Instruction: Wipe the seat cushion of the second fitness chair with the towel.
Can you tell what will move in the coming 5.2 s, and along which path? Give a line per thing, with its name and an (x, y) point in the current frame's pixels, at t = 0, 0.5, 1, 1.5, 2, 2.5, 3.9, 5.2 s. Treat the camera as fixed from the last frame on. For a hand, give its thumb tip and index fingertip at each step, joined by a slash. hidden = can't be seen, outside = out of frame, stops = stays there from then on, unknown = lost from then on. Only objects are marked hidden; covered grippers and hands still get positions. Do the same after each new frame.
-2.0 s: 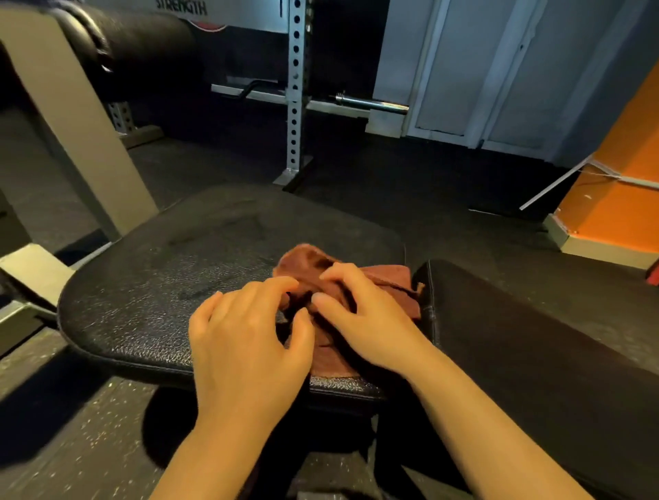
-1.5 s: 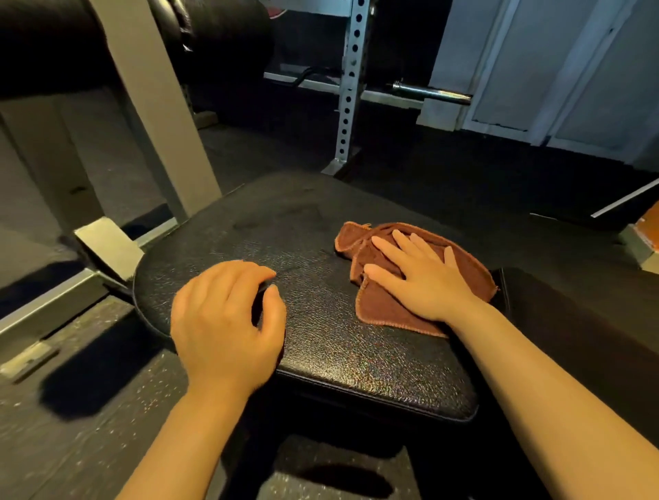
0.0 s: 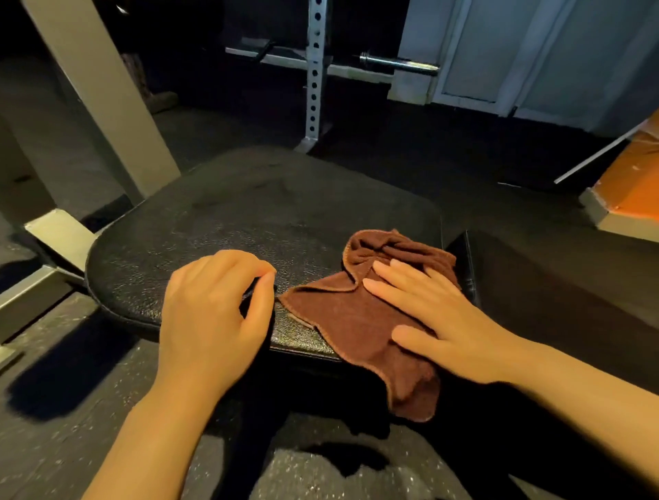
brown towel: (383, 309) (387, 258) (268, 221) (348, 201) (398, 236) (386, 228) (387, 209) (458, 205)
left hand: (261, 273)/(266, 278) (284, 270)/(282, 262) (245, 243)/(256, 241) (240, 244)/(247, 240) (296, 255)/(285, 246) (324, 182)/(308, 162) (315, 193)/(305, 181) (402, 169)/(397, 167)
right hand: (387, 336)/(361, 280) (339, 247)/(337, 216) (194, 213)/(188, 181) (316, 176)/(329, 162) (368, 208)/(387, 190) (355, 179)/(371, 172) (354, 217)/(372, 195) (468, 199)/(458, 226)

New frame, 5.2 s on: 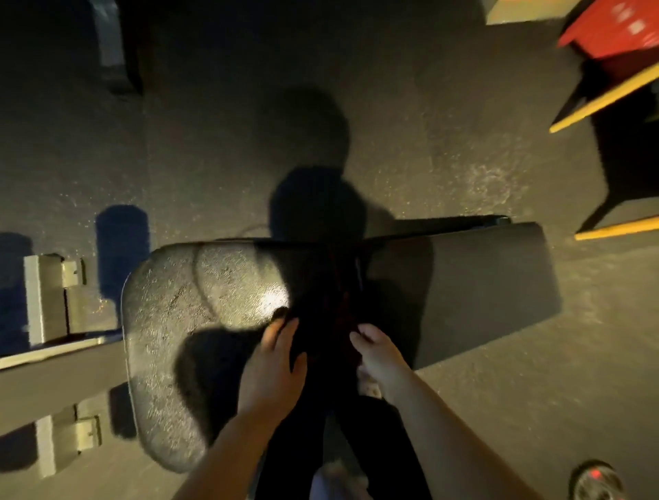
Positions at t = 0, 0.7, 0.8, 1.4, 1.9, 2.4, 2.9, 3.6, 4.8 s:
brown towel: (345, 314) outside outside outside (618, 142) (612, 25) (435, 72) (288, 305) (285, 302)
left hand: (304, 348)/(295, 312) (646, 415)/(643, 404) outside outside (607, 163)/(604, 163) (601, 48)/(610, 36) (460, 96)/(467, 88) (324, 324)/(314, 344) (309, 308)/(303, 337)
right hand: (349, 331)/(349, 327) outside outside outside (621, 148)/(610, 137) (604, 32)/(611, 12) (435, 47)/(422, 52) (270, 298)/(236, 320) (290, 302)/(285, 333)

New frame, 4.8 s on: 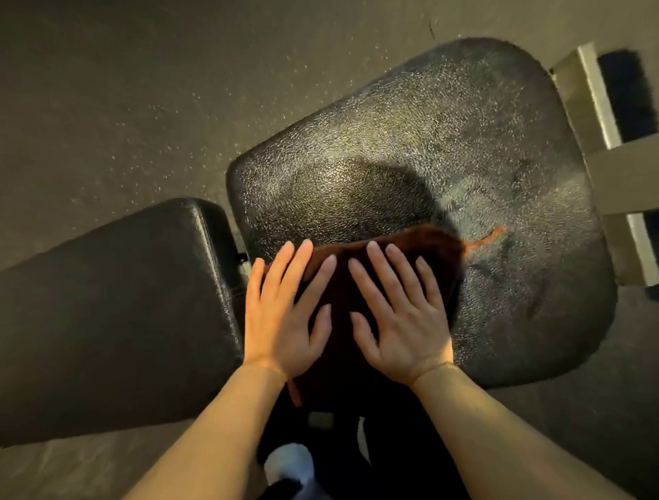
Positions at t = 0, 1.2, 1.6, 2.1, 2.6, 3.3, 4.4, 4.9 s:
brown towel: (366, 304) (354, 328) (390, 375) (372, 360) (384, 360) (349, 294) (338, 321) (498, 346)
left hand: (324, 296)/(327, 249) (259, 364)/(249, 336) (271, 366)/(259, 341) (259, 366)/(254, 351) (217, 380)/(205, 351) (215, 383)/(205, 344) (217, 378)/(202, 346) (268, 369)/(260, 344)
right hand: (357, 304)/(358, 253) (280, 324)/(283, 269) (346, 404)/(355, 331) (309, 403)/(285, 334) (308, 392)/(321, 318) (238, 282)/(280, 202) (269, 335)/(264, 272) (443, 385)/(460, 310)

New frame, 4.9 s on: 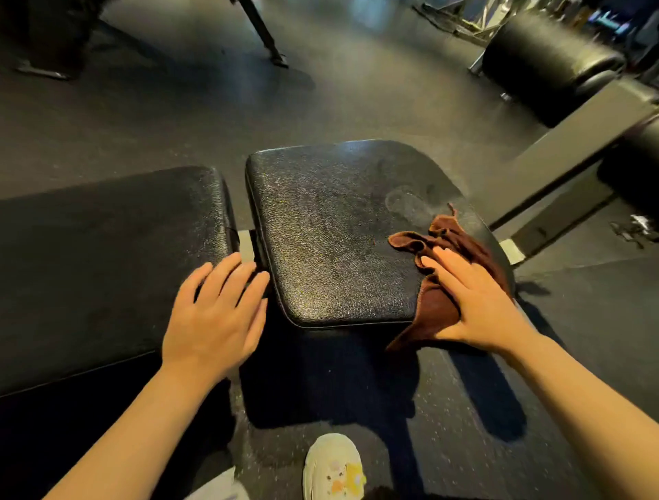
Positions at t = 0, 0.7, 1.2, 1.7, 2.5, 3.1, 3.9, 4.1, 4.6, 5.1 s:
brown towel: (451, 273) (433, 282) (460, 282) (452, 267) (427, 255) (393, 186) (433, 226) (444, 262) (491, 285) (475, 281)
left hand: (258, 289)/(253, 269) (356, 300)/(354, 272) (385, 295)/(373, 263) (378, 292)/(369, 264) (367, 276)/(361, 238) (350, 287)/(357, 244) (347, 280)/(342, 244) (345, 280)/(339, 246) (458, 304)/(462, 274) (475, 290)/(448, 264)
right hand: (419, 336)/(419, 259) (401, 334)/(400, 270) (404, 331)/(413, 274) (412, 236)/(409, 208) (366, 251)/(359, 213) (332, 154)/(348, 139) (402, 212)/(408, 189) (403, 255)/(400, 222) (463, 294)/(464, 273) (461, 271)/(457, 254)

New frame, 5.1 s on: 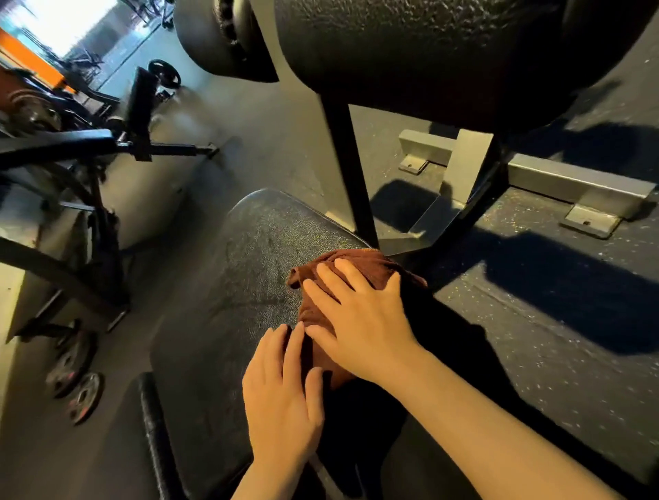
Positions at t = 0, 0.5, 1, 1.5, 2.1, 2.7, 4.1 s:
brown towel: (350, 304) (326, 295) (331, 287) (299, 246) (305, 246) (345, 318) (306, 366)
left hand: (312, 354)/(299, 323) (335, 363)/(302, 316) (261, 363)/(242, 333) (261, 363)/(247, 329) (253, 356)/(243, 330) (253, 350)/(244, 331) (218, 420)/(215, 388)
right hand: (308, 327)/(315, 291) (279, 285)/(273, 248) (269, 260)/(270, 230) (239, 221)/(238, 209) (255, 251)/(266, 210) (288, 313)/(310, 264) (339, 407)/(307, 332)

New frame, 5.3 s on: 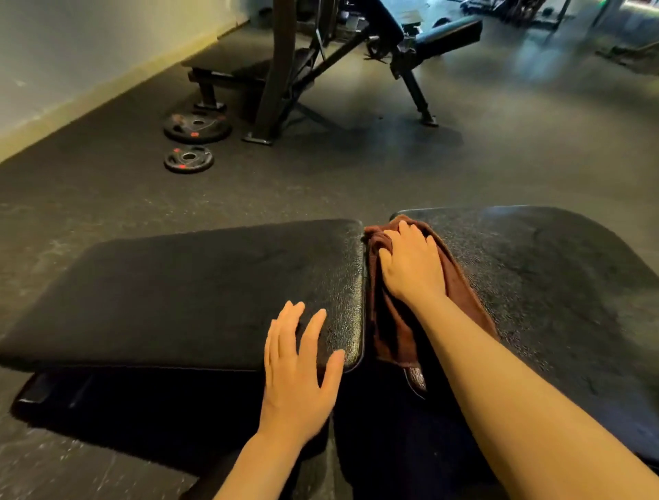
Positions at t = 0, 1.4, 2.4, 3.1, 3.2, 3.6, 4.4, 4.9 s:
brown towel: (422, 289) (331, 340) (326, 353) (299, 335) (280, 334) (168, 347) (168, 351) (110, 352)
left hand: (335, 348)/(323, 309) (366, 341)/(333, 304) (350, 374)/(338, 317) (319, 379)/(342, 332) (294, 380)/(322, 332) (175, 371)/(196, 330) (185, 377)/(198, 333) (142, 376)/(145, 324)
right hand: (383, 244)/(388, 231) (407, 365)/(403, 328) (408, 404)/(419, 341) (303, 377)/(316, 331) (301, 364)/(315, 326) (264, 369)/(291, 326) (235, 336)/(264, 319) (213, 360)/(236, 329)

